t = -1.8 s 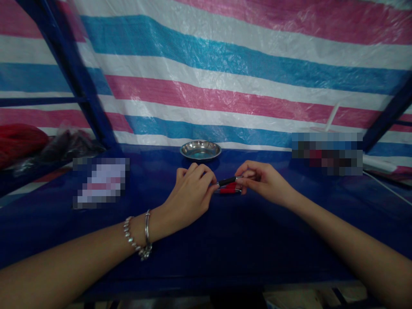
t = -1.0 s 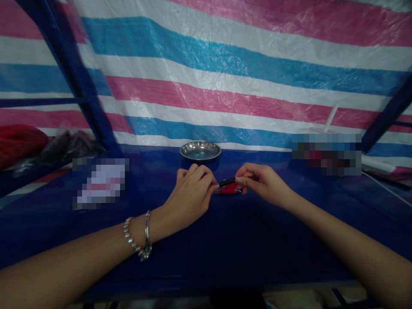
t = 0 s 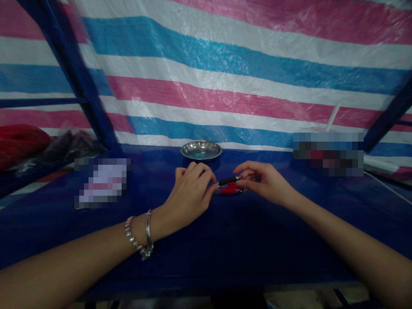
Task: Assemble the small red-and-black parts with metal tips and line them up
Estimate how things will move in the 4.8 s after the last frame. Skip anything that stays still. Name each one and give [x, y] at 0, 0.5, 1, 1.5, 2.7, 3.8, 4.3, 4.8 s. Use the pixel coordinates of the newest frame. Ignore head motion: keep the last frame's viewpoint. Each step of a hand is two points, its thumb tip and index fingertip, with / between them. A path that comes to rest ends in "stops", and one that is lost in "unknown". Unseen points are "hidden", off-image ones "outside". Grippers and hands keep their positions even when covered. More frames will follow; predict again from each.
black pen grip section with metal tip: [228, 180] [232, 172] [239, 172] [236, 177] stops
red pen grip section: [229, 191] [229, 191] [229, 191] [229, 191] [229, 191] [228, 182] stops
left hand: [215, 186]/[215, 184] [217, 182]/[216, 181] [214, 188]/[218, 189] [221, 190]/[214, 195] [216, 190]/[217, 187] [215, 185]/[215, 184] [220, 186]/[218, 189] [220, 185]/[217, 187]
right hand: [237, 183]/[234, 176] [242, 174]/[240, 173] [248, 172]/[246, 172] [247, 177]/[241, 177] [245, 172]/[242, 172] [237, 181]/[236, 186] [237, 181]/[236, 185] [239, 174]/[240, 187]

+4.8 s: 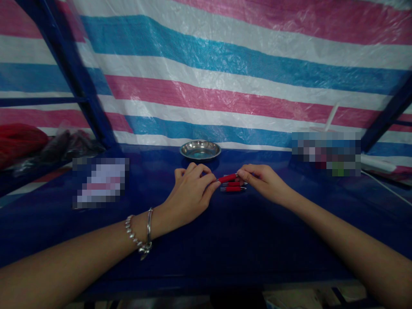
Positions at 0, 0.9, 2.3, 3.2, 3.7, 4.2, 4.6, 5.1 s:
red pen grip section: [227, 179] [227, 180] [228, 181] [227, 203] stops
left hand: [218, 184]/[216, 187] [219, 186]/[217, 187] [220, 186]/[218, 191] [222, 208]/[219, 202] [220, 205]/[219, 201] [221, 205]/[219, 200] [223, 201]/[219, 198] [222, 191]/[215, 196]
right hand: [238, 174]/[239, 186] [236, 178]/[236, 181] [235, 177]/[237, 177] [252, 190]/[250, 192] [255, 190]/[250, 193] [253, 192]/[249, 186] [247, 191]/[244, 184] [241, 190]/[238, 188]

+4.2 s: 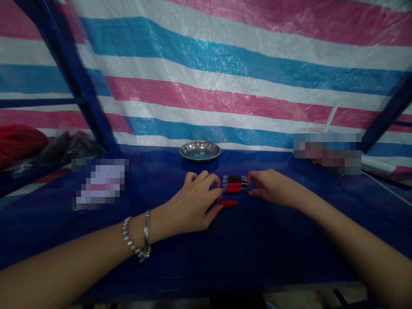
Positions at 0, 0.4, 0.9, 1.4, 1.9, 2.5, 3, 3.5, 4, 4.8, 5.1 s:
red pen grip section: [233, 190] [233, 190] [232, 190] [228, 187] [225, 183] [227, 182] [226, 178] [226, 178] [226, 181] [224, 198] [222, 198]
left hand: [221, 206]/[219, 202] [223, 202]/[219, 199] [222, 193]/[215, 197] [218, 190]/[220, 184] [218, 187]/[216, 187] [217, 183]/[217, 188] [216, 180]/[215, 185] [216, 181]/[216, 185] [217, 181]/[215, 191] [222, 197]/[214, 197] [224, 207]/[215, 197]
right hand: [253, 192]/[249, 187] [247, 192]/[244, 185] [241, 191]/[238, 189] [238, 188]/[235, 188] [234, 187]/[231, 183] [236, 184]/[238, 185] [237, 180]/[237, 177] [236, 180]/[237, 177] [236, 180]/[238, 177] [247, 187]/[241, 190] [249, 191]/[246, 194]

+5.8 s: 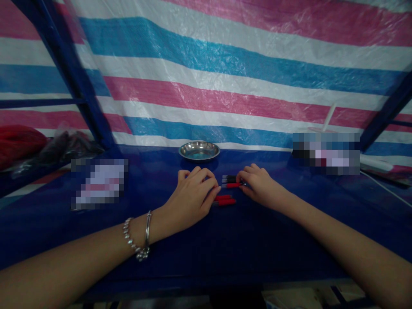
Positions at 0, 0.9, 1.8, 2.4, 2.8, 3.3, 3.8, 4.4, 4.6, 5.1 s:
red pen grip section: [232, 185] [229, 185] [224, 181] stops
left hand: [219, 190]/[217, 194] [219, 187]/[215, 191] [215, 185]/[214, 182] stops
right hand: [243, 186]/[239, 184] [241, 187]/[231, 187] [238, 182]/[230, 180] [234, 174]/[232, 180] [235, 174]/[240, 188] [235, 176]/[241, 188] [234, 178]/[239, 189] [235, 177]/[242, 189] [235, 179]/[237, 185] [235, 175]/[241, 187]

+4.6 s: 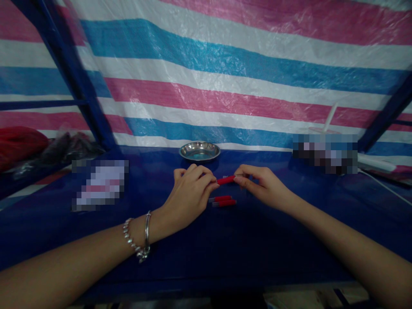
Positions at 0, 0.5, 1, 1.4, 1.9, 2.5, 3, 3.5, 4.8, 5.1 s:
red pen grip section: [225, 180] [227, 181] [228, 181] [226, 179] [227, 180] [227, 178] [225, 179] [227, 179] [221, 185] [220, 191]
left hand: [216, 184]/[217, 185] [217, 186]/[217, 185] [218, 187]/[216, 185] [217, 184]/[216, 184] [217, 186]/[217, 184] [217, 184]/[216, 182] [216, 184]/[216, 182] [218, 185]/[217, 182] [214, 188]/[211, 189] [214, 190]/[209, 191]
right hand: [235, 180]/[238, 186] [236, 176]/[242, 187] [237, 172]/[242, 186] [236, 175]/[237, 177] [236, 174]/[244, 186] [235, 173]/[239, 184] [235, 178]/[236, 178] [237, 174]/[238, 182] [243, 177]/[238, 174] [242, 178]/[238, 175]

